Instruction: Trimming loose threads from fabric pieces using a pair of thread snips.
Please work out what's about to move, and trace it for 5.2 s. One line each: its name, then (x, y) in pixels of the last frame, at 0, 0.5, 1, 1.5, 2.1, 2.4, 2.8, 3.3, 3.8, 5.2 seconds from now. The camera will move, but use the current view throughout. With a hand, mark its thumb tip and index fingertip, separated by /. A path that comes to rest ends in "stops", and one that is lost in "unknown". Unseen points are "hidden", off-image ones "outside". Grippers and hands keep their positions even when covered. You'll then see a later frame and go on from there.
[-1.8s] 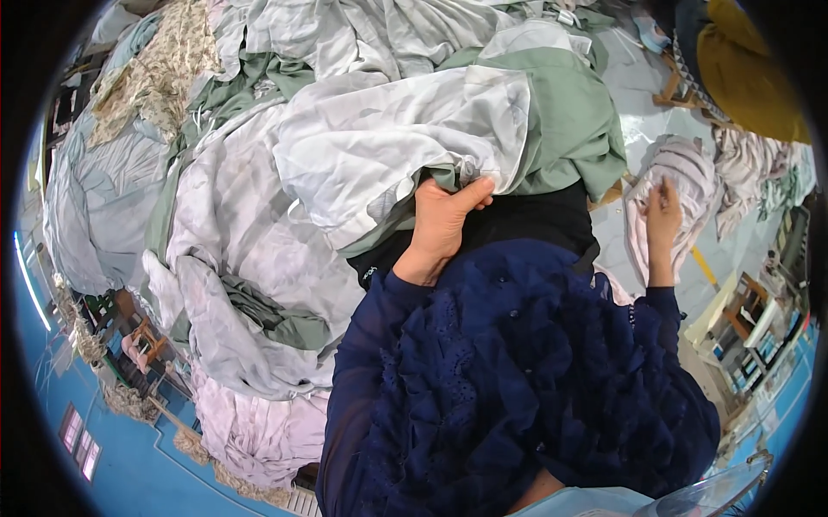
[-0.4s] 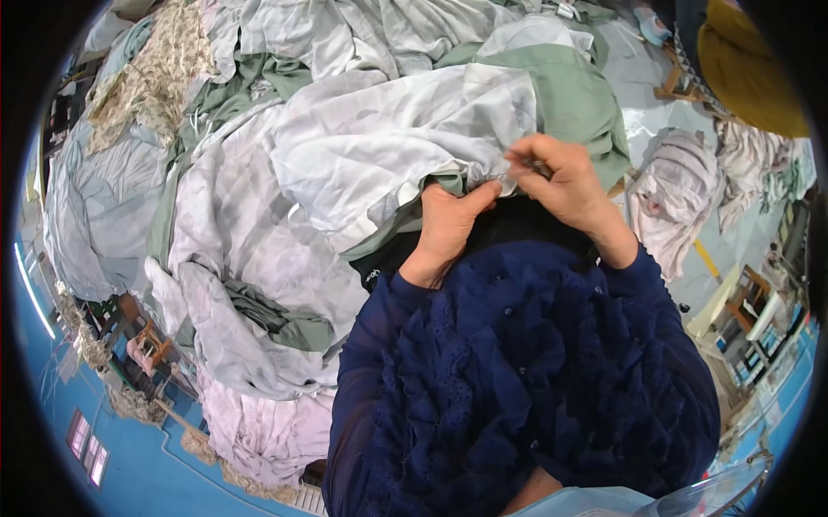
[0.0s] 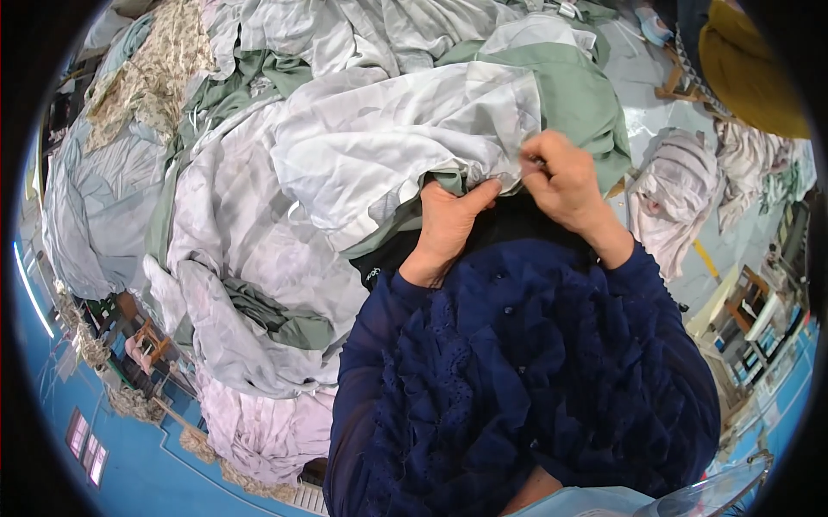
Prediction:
black thread snips: (537, 164) (551, 147) (671, 169) (664, 210) (538, 178) (535, 176) (531, 173) (528, 173) (530, 173) (517, 164)
left hand: (495, 183)/(493, 177) (491, 178)/(485, 172) (477, 173)/(473, 168) (483, 169)/(482, 163) (497, 175)/(495, 169) (496, 176)/(494, 170) (497, 174)/(495, 168) (499, 175)/(495, 168) (501, 176)/(497, 169) (471, 165)/(473, 161)
right hand: (526, 161)/(527, 156) (541, 151)/(538, 130) (655, 166)/(654, 166) (651, 205)/(664, 196) (534, 183)/(534, 165) (530, 179)/(529, 164) (525, 178)/(525, 163) (526, 177)/(525, 166) (528, 176)/(527, 165) (513, 174)/(516, 153)

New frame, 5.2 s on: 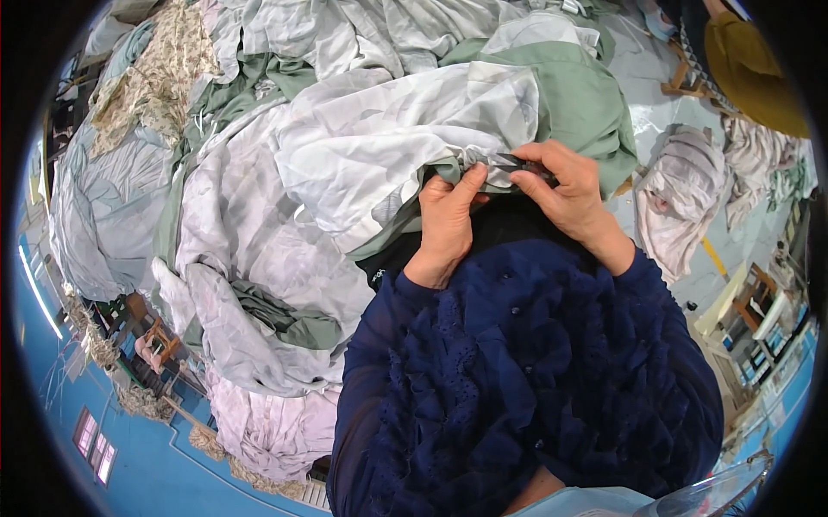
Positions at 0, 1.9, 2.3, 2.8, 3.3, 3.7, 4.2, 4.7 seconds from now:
black thread snips: (523, 165) (551, 218) (527, 211) (483, 238) (476, 246) (472, 248) (473, 247) (485, 228)
green and white patterned fabric cover: (450, 129) (453, 135) (447, 141) (436, 153) stops
left hand: (476, 166)/(479, 162) (488, 177)/(510, 189) (470, 219)/(479, 231) (459, 249)/(468, 254) (469, 256)/(474, 261) stops
right hand: (518, 175)/(521, 154) (523, 218)/(532, 220) (515, 220)/(511, 201) (500, 244)/(488, 221) (494, 250)/(478, 232) (493, 252)/(474, 233) (500, 249)/(478, 232) (498, 238)/(483, 215)

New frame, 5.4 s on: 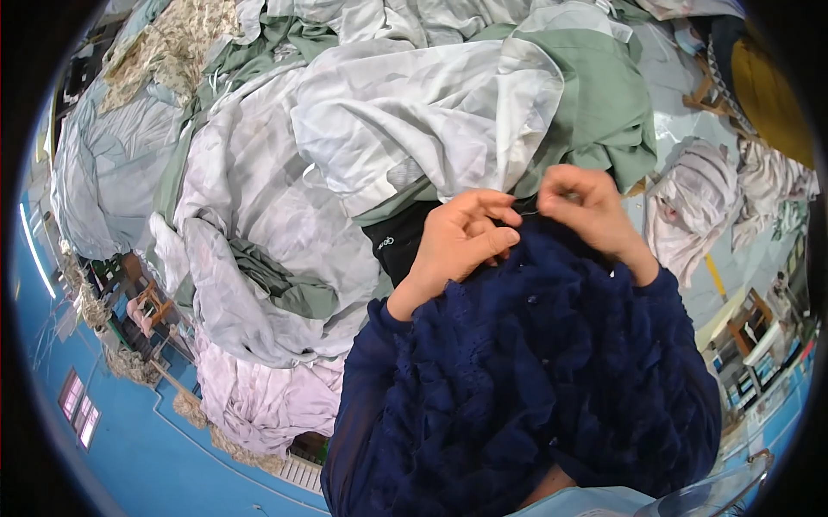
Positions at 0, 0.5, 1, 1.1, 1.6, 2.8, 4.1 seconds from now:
black thread snips: (530, 202) (712, 225) (555, 128) (552, 116) (658, 81) (617, 80) (570, 115)
green and white patterned fabric cover: (471, 116) (478, 112) (485, 107) (483, 105) (480, 104) (463, 103) (464, 111)
left hand: (513, 229)/(510, 205) (458, 193)/(479, 158) (473, 187)/(478, 157) (472, 184)/(475, 153) (460, 139)/(462, 109) (418, 139)/(422, 152) (408, 120)/(410, 132)
right hand: (551, 205)/(557, 207) (706, 219)/(716, 217) (580, 129)/(546, 101) (577, 117)/(548, 94) (630, 85)/(630, 91) (593, 84)/(598, 95) (542, 113)/(545, 121)

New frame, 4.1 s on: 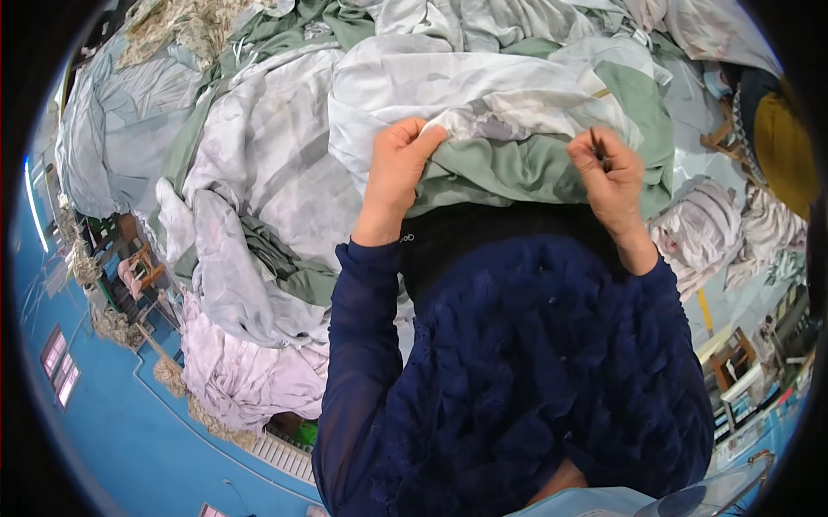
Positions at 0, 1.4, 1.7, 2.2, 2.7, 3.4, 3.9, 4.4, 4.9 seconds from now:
black thread snips: (599, 150) (592, 86) (562, 149) (524, 130) (540, 77) (543, 76) (468, 126) (596, 103) (587, 86)
green and white patterned fabric cover: (499, 129) (479, 129) (475, 128) (467, 132) (475, 121) (480, 119) (460, 114) (467, 123) (478, 126)
left hand: (442, 129)/(442, 140) (440, 183)/(440, 176) (436, 171)/(437, 170) (421, 153)/(425, 160) (395, 148)/(401, 147) (388, 137)/(392, 139) (426, 144)/(432, 141) (364, 170)/(363, 152) (355, 155)/(366, 153)
right hand: (574, 145)/(575, 152) (577, 105)/(568, 94) (528, 151)/(528, 104) (497, 141)/(490, 114) (537, 89)/(532, 80) (533, 86)/(529, 71) (452, 147)/(446, 132) (563, 112)/(568, 112) (561, 94)/(565, 97)

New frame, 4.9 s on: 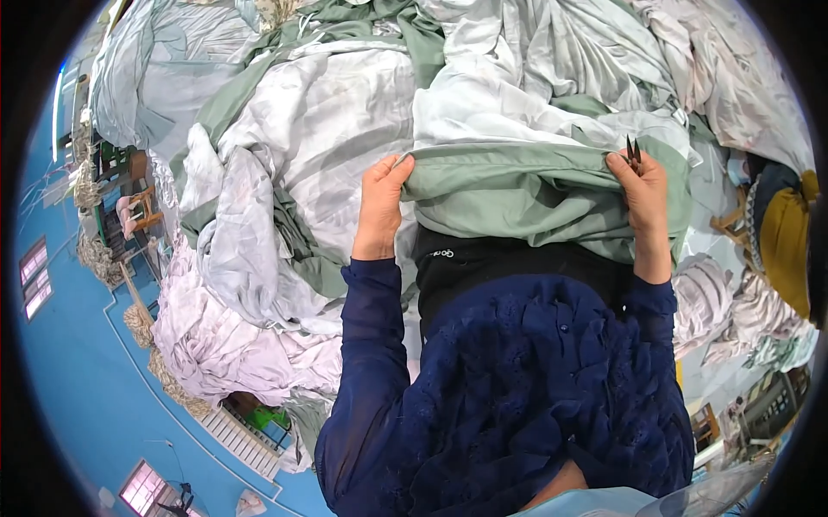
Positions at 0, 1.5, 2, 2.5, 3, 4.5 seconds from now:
black thread snips: (634, 156) (549, 158) (546, 180) (544, 177) (558, 176) (551, 191)
left hand: (411, 159)/(421, 160) (494, 161)/(503, 174) (498, 159)/(495, 184) (502, 158)/(497, 183) (514, 172)/(503, 133) (520, 165)/(518, 151)
right hand: (611, 157)/(613, 160) (528, 162)/(531, 153) (528, 178)/(534, 167) (537, 179)/(543, 168) (545, 179)/(555, 167) (544, 197)/(548, 179)

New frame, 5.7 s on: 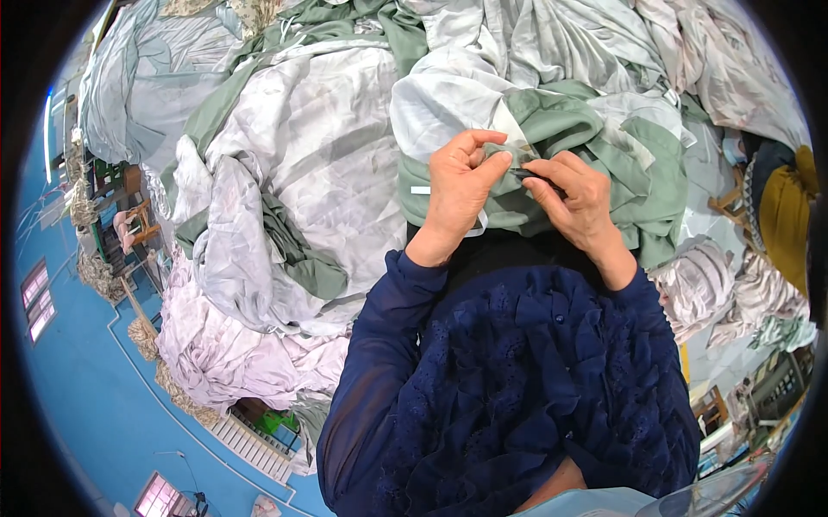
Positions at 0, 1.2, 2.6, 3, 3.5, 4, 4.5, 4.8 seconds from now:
black thread snips: (533, 176) (605, 217) (729, 193) (726, 200) (657, 155) (593, 146) (746, 309) (738, 307)
green and white patterned fabric cover: (520, 145) (518, 161) (567, 178) (574, 172) (530, 174) (514, 160) (547, 172) (558, 175)
left hand: (506, 156)/(505, 143) (441, 159)/(438, 147) (383, 130)/(383, 134) (389, 122)/(387, 128) (420, 133)/(419, 137) (410, 154)/(410, 145) (329, 97)/(329, 85) (288, 83)/(290, 69)
right hand: (532, 181)/(534, 167) (587, 207)/(576, 195) (718, 185)/(714, 189) (717, 188)/(709, 188) (644, 144)/(643, 124) (586, 146)/(584, 133) (745, 279)/(751, 280) (740, 288)/(747, 284)

